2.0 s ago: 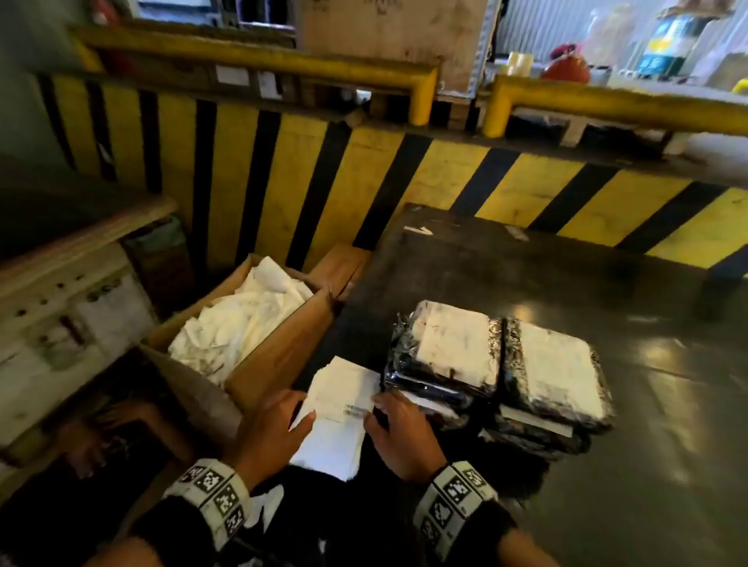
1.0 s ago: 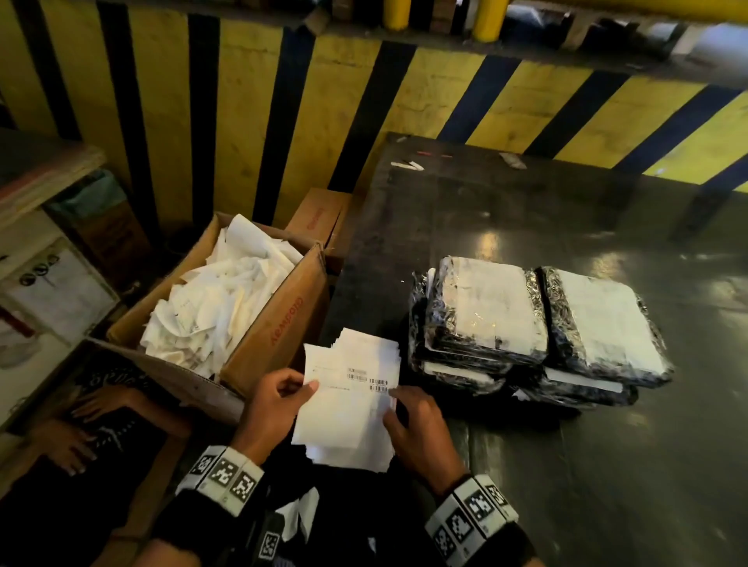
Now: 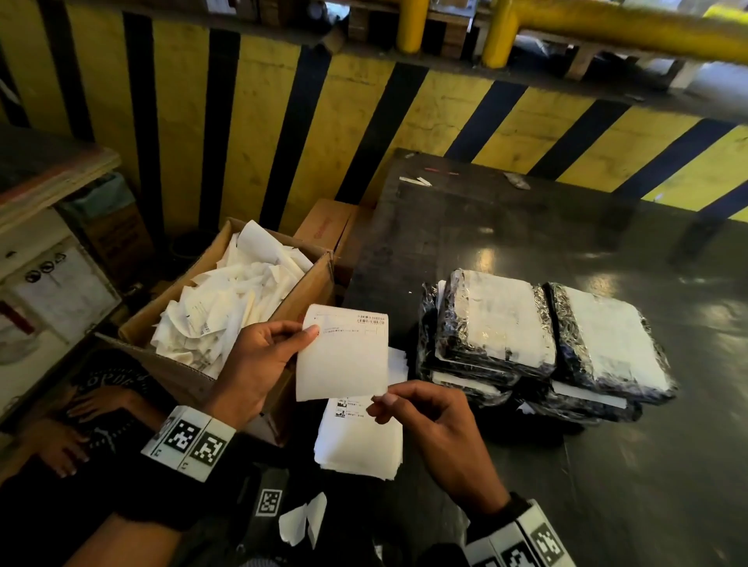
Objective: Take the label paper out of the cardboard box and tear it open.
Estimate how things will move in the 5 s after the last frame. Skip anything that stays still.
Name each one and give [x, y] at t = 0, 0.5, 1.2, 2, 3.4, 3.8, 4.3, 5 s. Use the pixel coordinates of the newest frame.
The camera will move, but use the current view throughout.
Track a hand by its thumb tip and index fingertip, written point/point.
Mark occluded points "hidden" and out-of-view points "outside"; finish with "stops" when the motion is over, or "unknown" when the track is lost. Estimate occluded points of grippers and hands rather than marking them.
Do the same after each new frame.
white shipping label: [342, 353] [375, 437] [344, 372] [393, 326] [358, 373] [364, 393] [348, 375] [345, 387]
left hand: [314, 327]/[312, 329] [372, 377]/[378, 377] [296, 328]/[303, 339] [337, 356]/[343, 354] [309, 347]/[314, 356] [371, 412]/[377, 397] [333, 330]/[326, 314] [331, 342]/[331, 312]
right hand: [386, 396]/[376, 410] [370, 382]/[355, 392] [406, 368]/[401, 385] [337, 379]/[350, 392] [381, 360]/[380, 374] [388, 348]/[381, 364] [384, 368]/[372, 369] [406, 375]/[396, 389]

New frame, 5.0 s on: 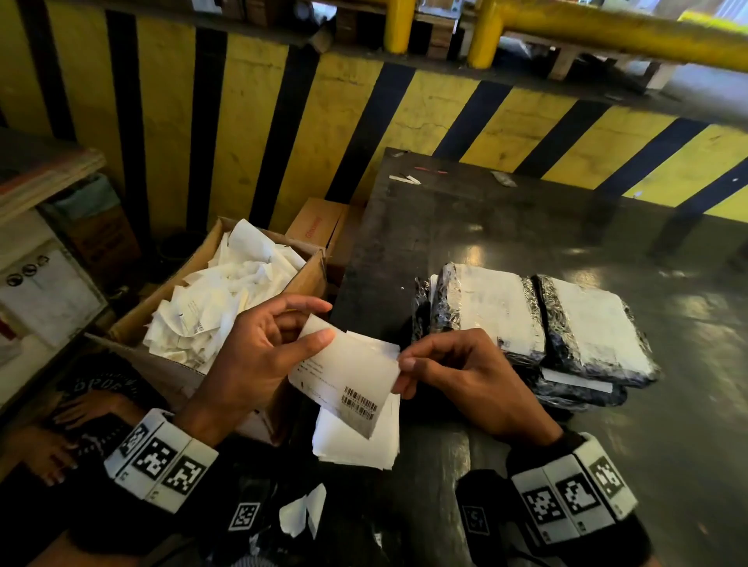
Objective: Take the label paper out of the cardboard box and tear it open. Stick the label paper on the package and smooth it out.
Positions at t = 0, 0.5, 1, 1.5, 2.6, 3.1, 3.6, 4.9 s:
white shipping label: [345, 374] [382, 432] [347, 369] [275, 310] [409, 340] [570, 309] [657, 331] [587, 327]
white label backing paper: hidden hidden [388, 322] [432, 294] [428, 442] [428, 442] hidden hidden
left hand: [329, 332]/[329, 303] [376, 362]/[375, 354] [278, 303]/[286, 317] [204, 301]/[213, 304] [394, 305]/[397, 312] [576, 275]/[600, 283] [597, 316]/[602, 306] [559, 303]/[553, 311]
right hand: [404, 361]/[395, 374] [380, 353]/[367, 360] [423, 342]/[416, 350] [520, 298]/[519, 301] [467, 354]/[463, 381] [582, 329]/[580, 337] [702, 336]/[695, 352] [604, 308]/[614, 321]

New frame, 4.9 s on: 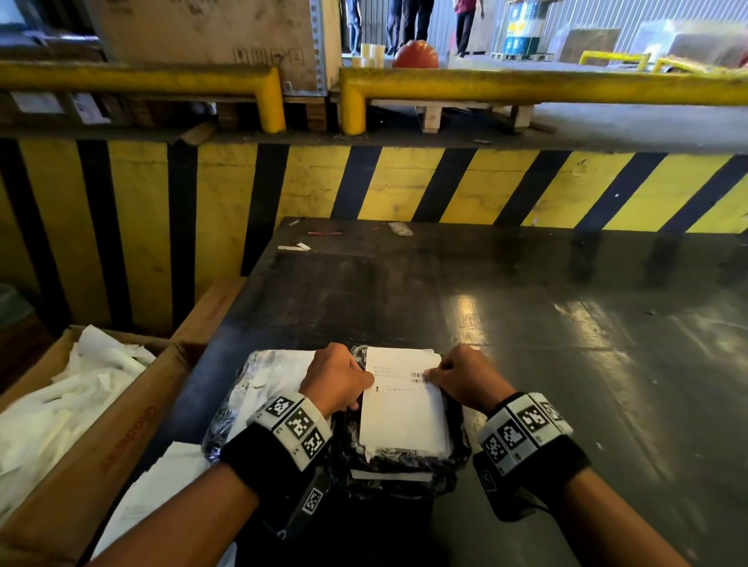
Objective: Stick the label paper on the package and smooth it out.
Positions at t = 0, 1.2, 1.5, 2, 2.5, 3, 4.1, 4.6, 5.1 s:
left hand: [368, 378]/[361, 389] [392, 472]/[404, 412] [382, 458]/[393, 402] [364, 451]/[382, 401] [365, 450]/[382, 401] [382, 442]/[384, 394] [400, 456]/[397, 383] [387, 482]/[391, 449] [407, 476]/[412, 413]
right hand: [424, 373]/[434, 387] [424, 379]/[426, 349] [414, 402]/[401, 362] [405, 376]/[402, 347] [376, 374]/[374, 348] [380, 398]/[373, 364] [428, 497]/[421, 441] [431, 436]/[422, 395] [437, 447]/[422, 396]

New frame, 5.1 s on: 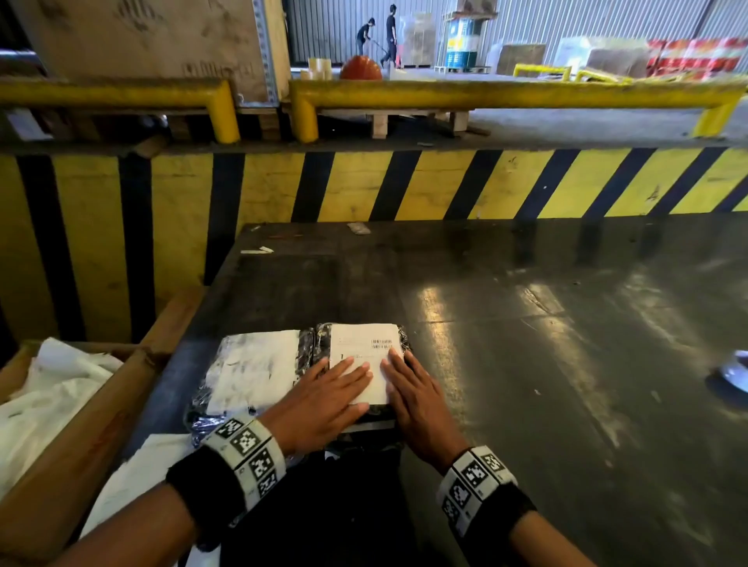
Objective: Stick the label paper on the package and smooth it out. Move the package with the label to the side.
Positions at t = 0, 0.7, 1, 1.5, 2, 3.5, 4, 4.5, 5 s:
white shipping label: [365, 362] [364, 362] [363, 361] [383, 372] [387, 371] [650, 551] [654, 537] [654, 537] hidden
black plastic-wrapped package: [363, 369] [363, 369] [363, 369] [381, 377] [385, 379] [649, 562] [647, 541] [647, 541] hidden
left hand: [368, 407]/[373, 370] [353, 367]/[360, 339] [347, 358]/[339, 326] [361, 401]/[353, 353] [361, 402]/[351, 354] outside/[504, 547] outside/[514, 561] outside/[238, 544] [104, 547]/[88, 538]
right hand: [393, 387]/[381, 356] [390, 386]/[381, 354] [391, 387]/[382, 354] [420, 391]/[418, 356] [415, 384]/[428, 353] outside/[701, 536] outside/[691, 521] [338, 529]/[323, 491] [168, 532]/[162, 500]

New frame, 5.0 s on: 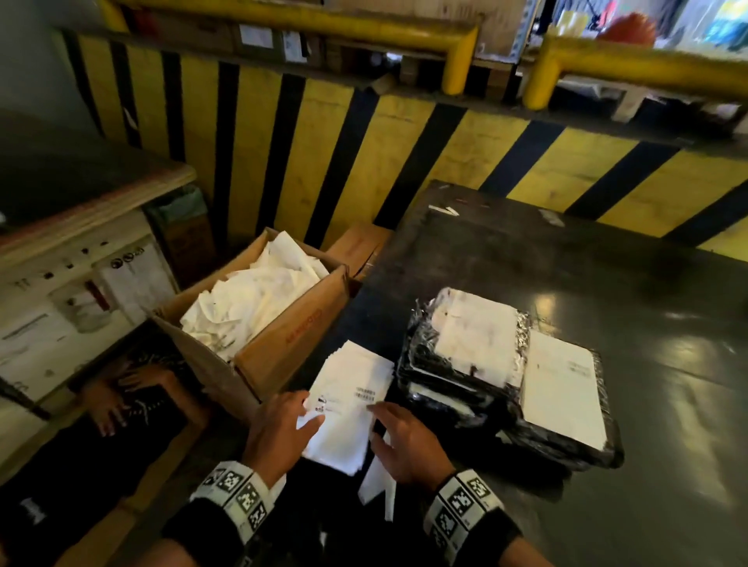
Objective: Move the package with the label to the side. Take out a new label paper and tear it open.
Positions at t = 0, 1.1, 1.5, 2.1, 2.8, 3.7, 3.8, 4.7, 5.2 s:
white shipping label: [345, 404] [337, 364] [343, 322] [330, 329] [360, 321] [305, 332] [317, 335] [466, 374] [617, 365]
white label backing paper: hidden hidden hidden hidden [396, 286] [379, 460] [381, 486] [457, 497] hidden
left hand: [326, 414]/[309, 400] [309, 353]/[305, 355] [311, 304]/[312, 303] [300, 304]/[301, 297] [303, 294]/[306, 303] [297, 310]/[301, 319] [298, 318]/[302, 326] [514, 369]/[507, 372] [589, 348]/[582, 339]
right hand: [371, 429]/[366, 400] [375, 386]/[371, 389] [374, 369]/[371, 376] [354, 344]/[351, 349] [420, 345]/[414, 349] [413, 445]/[409, 452] [412, 466]/[407, 474] [500, 330]/[494, 334] [703, 391]/[698, 382]

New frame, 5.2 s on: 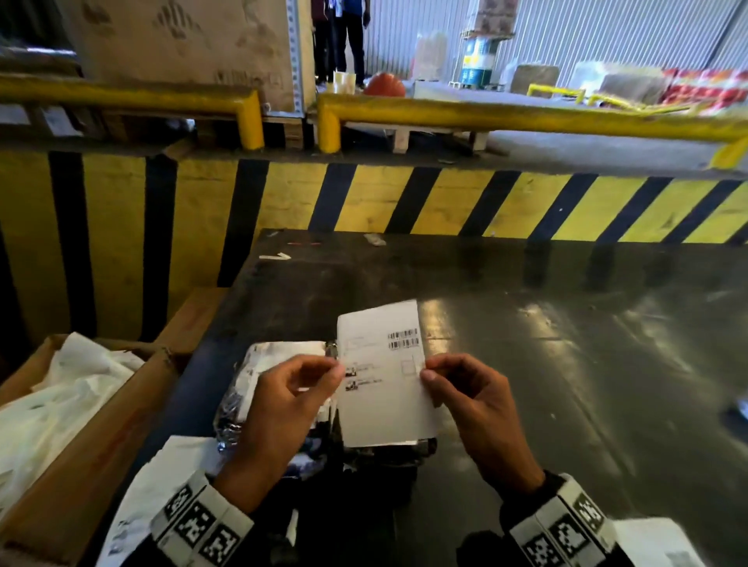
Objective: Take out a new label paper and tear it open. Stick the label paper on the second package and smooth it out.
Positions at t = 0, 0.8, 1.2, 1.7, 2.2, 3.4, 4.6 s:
white shipping label: [383, 373] [383, 383] [381, 389] [381, 393] [381, 393] [392, 410] [390, 410]
left hand: [346, 371]/[339, 365] [349, 369]/[350, 358] [351, 365]/[354, 349] [357, 376]/[360, 350] [360, 383]/[363, 357] [418, 442]/[399, 399] [390, 453]/[380, 407]
right hand: [426, 377]/[423, 370] [413, 379]/[411, 385] [407, 386]/[408, 389] [406, 391]/[409, 395] [402, 393]/[409, 392] [425, 433]/[425, 412] [405, 381]/[401, 357]

